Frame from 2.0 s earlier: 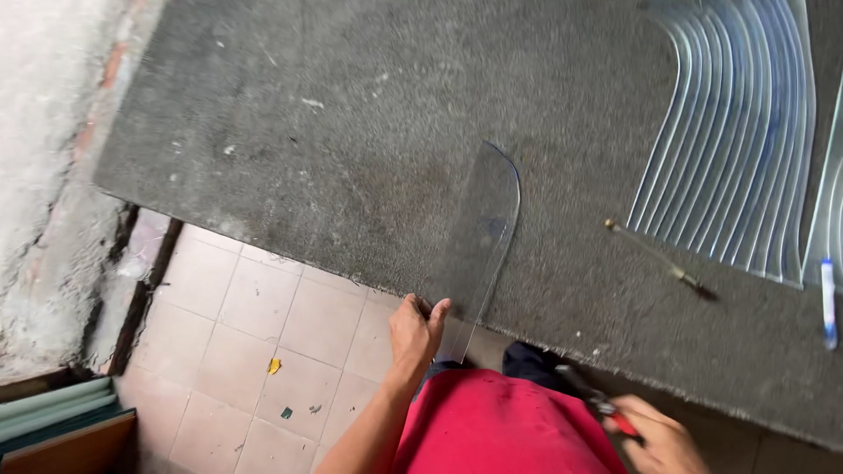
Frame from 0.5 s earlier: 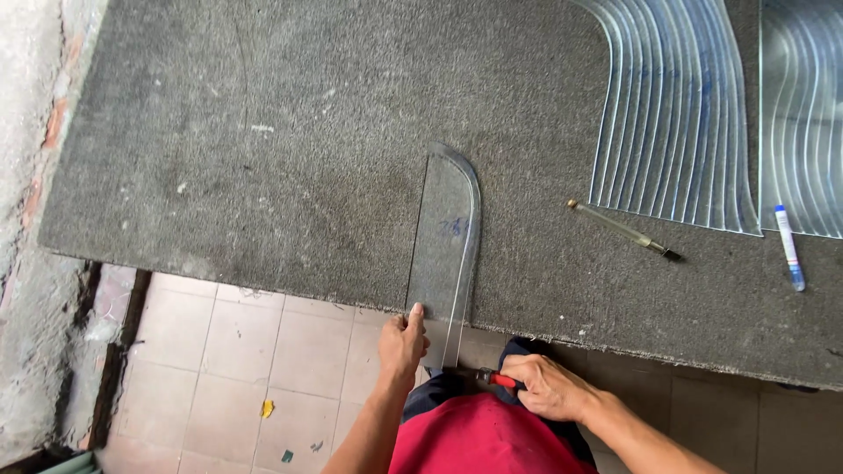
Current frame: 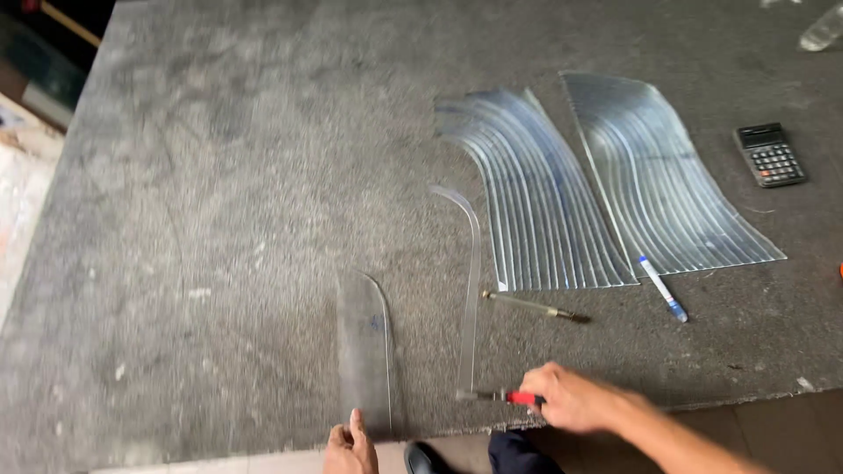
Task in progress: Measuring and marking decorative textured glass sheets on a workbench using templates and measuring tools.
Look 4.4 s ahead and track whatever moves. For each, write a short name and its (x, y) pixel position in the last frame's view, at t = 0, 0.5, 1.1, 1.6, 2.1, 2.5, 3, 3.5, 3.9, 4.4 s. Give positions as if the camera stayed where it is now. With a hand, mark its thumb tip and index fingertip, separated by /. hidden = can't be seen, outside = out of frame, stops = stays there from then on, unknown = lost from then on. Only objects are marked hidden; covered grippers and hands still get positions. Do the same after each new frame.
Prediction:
clear glass piece with rounded corner: (366, 358) (394, 298) (457, 245) (457, 245) (457, 245) (457, 245) (457, 245) (457, 245) (457, 245) (404, 305)
red-handled pliers: (511, 398) (521, 281) (603, 317) (790, 293) (797, 283) stops
pen-style glass cutter with brass end: (535, 307) (535, 307) (535, 307) (535, 307) (535, 307) (566, 329) (593, 328) (615, 337) (616, 335) (647, 297)
narrow curved glass strip: (473, 270) (486, 191) (489, 192) (493, 196) (508, 193) (502, 190) (491, 202) (521, 186) (498, 187) (498, 187)
left hand: (354, 412)/(359, 442) (426, 323)/(413, 324) (488, 236)/(477, 221) (491, 235)/(481, 215) (500, 235)/(494, 218) (497, 232)/(492, 213) (487, 238)/(482, 222) (511, 283)/(500, 254) (502, 290)/(486, 255) (387, 328)/(364, 339)
right hand: (539, 401)/(544, 413) (554, 290)/(545, 299) (643, 325)/(622, 328) (790, 322)/(782, 305) (618, 293)/(619, 282) (600, 329)/(592, 327) (629, 345)/(624, 336) (635, 360)/(633, 348) (629, 368)/(622, 357) (621, 312)/(609, 321)

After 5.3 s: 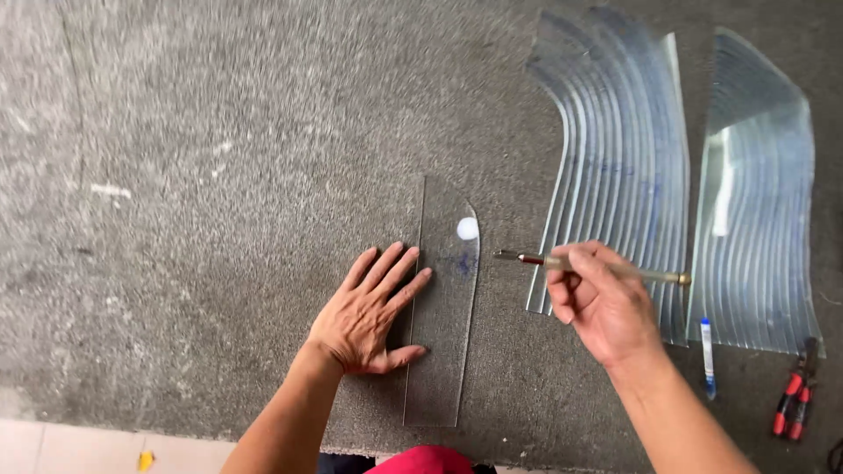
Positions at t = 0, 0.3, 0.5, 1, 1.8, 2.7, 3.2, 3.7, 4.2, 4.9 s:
pen-style glass cutter with brass end: (593, 267) (551, 226) (517, 210) (484, 189) (475, 196) (484, 204) (498, 217) (504, 237) (499, 260) (498, 293)
left hand: (418, 357)/(428, 272) (414, 355)/(417, 272) (409, 359)/(415, 274) (407, 361)/(411, 276) (407, 362)/(411, 277) (409, 362)/(411, 276) stops
right hand: (578, 257)/(560, 257) (524, 228)/(516, 222) (479, 215)/(471, 208) (450, 202)/(442, 196) (437, 203)/(453, 203) (448, 205)/(462, 208) (463, 211)/(476, 218) (470, 225)/(483, 238) (469, 238)/(478, 255) (471, 266)/(473, 281)

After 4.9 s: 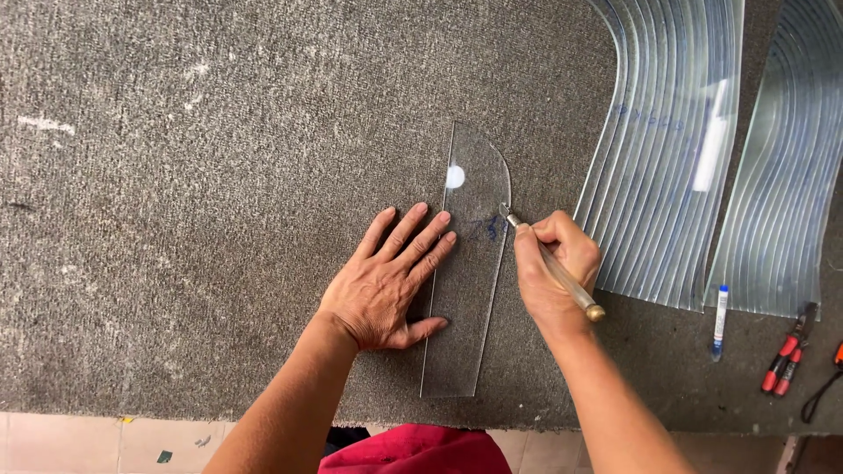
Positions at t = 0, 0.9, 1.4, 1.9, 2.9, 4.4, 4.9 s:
clear glass piece with rounded corner: (466, 261) (466, 261) (466, 261) (466, 261) (466, 261) (467, 272) (447, 294)
red-handled pliers: (788, 353) (788, 353) (788, 353) (788, 353) (788, 353) (658, 386) (518, 470)
pen-style glass cutter with brass end: (553, 263) (544, 317) (536, 353) (525, 396) (540, 437) (567, 285) (567, 285)
left hand: (441, 321)/(451, 231) (444, 327)/(452, 236) (444, 330)/(451, 238) (444, 332)/(451, 240) (451, 290)/(453, 218) (433, 340)/(435, 350) (409, 353)/(412, 364)
right hand: (521, 230)/(527, 249) (517, 283)/(521, 309) (510, 319)/(517, 346) (501, 360)/(507, 383) (530, 408)/(532, 408) (624, 393)/(615, 388) (518, 455)/(508, 454)

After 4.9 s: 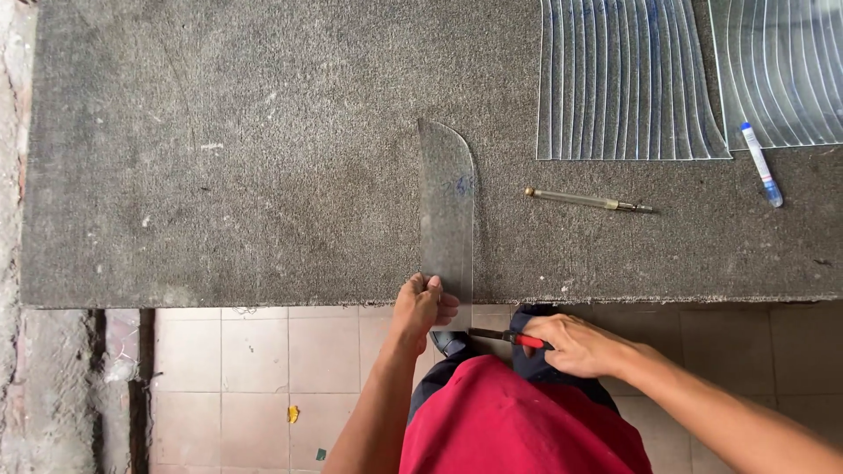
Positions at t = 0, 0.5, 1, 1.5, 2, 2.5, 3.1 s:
clear glass piece with rounded corner: (448, 224) (444, 224) (443, 226) (443, 223) (443, 222) (432, 225) (429, 214)
red-handled pliers: (519, 338) (511, 335) (511, 332) (518, 327) (517, 324) (532, 326) (608, 189)
narrow curved glass strip: hidden hidden hidden hidden hidden (476, 215) (545, 84)
left hand: (433, 277)/(440, 287) (430, 276)/(439, 287) (422, 266)/(436, 288) (421, 265)/(437, 290) (423, 264)/(437, 286) (413, 267)/(422, 284) (415, 254)/(387, 255)
right hand: (555, 353)/(544, 354) (546, 345)/(544, 349) (541, 337)/(544, 341) (546, 340)/(545, 339) (545, 335)/(547, 336) (560, 332)/(559, 334) (628, 207)/(631, 213)

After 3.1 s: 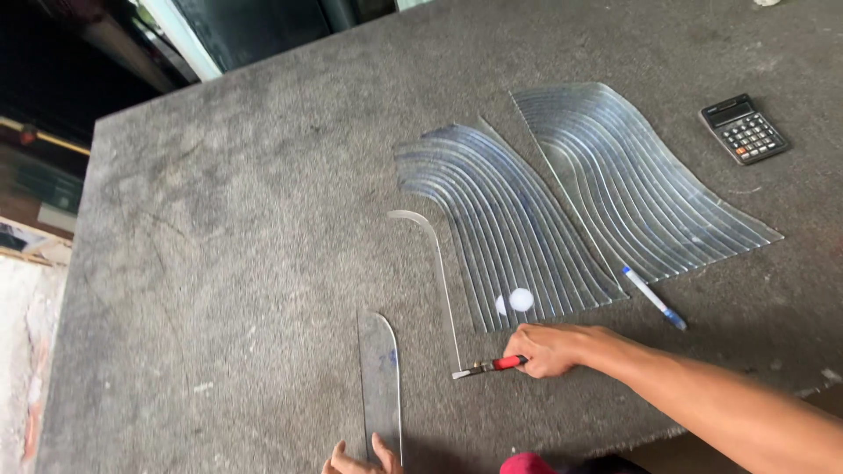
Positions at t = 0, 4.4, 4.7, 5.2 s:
clear glass piece with rounded corner: (381, 392) (379, 330) stops
red-handled pliers: (501, 365) (768, 263) (768, 241) (768, 241)
narrow curved glass strip: (443, 276) (446, 233) (442, 229) (446, 226)
left hand: (372, 438)/(344, 446) (469, 323)/(444, 276) (470, 326)/(445, 273) (482, 319)/(445, 271)
right hand: (538, 364)/(539, 371) (769, 291)/(777, 269) (628, 278)/(631, 236) (601, 289)/(588, 258)

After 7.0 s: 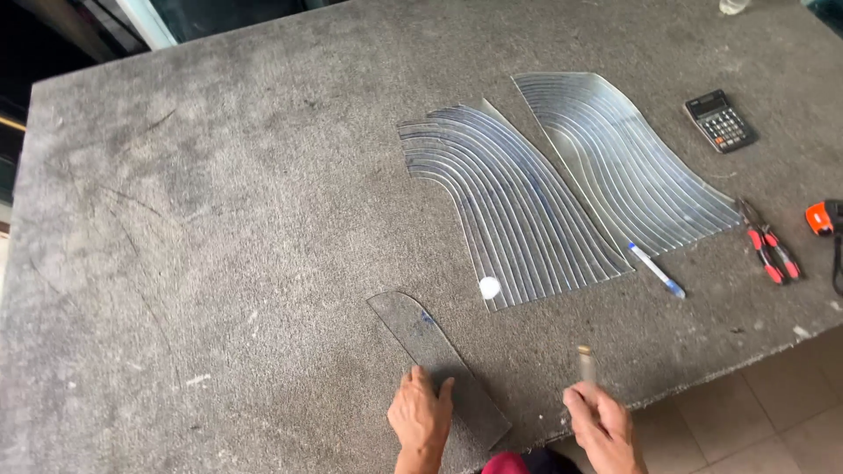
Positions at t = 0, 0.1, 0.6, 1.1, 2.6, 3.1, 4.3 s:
pen-style glass cutter with brass end: (586, 386) (588, 396) (491, 326) (414, 303) (387, 303) (395, 305) (427, 337)
left hand: (448, 381)/(422, 381) (441, 384)/(412, 362) (432, 395)/(397, 341) (424, 415)/(398, 349) (423, 420)/(399, 353) (425, 416)/(400, 353) (429, 410)/(402, 349)
right hand: (568, 402)/(562, 407) (575, 394)/(564, 420) (497, 331)/(489, 330) (426, 315)/(411, 311) (393, 311)/(401, 306) (399, 311)/(406, 308) (430, 327)/(435, 336)

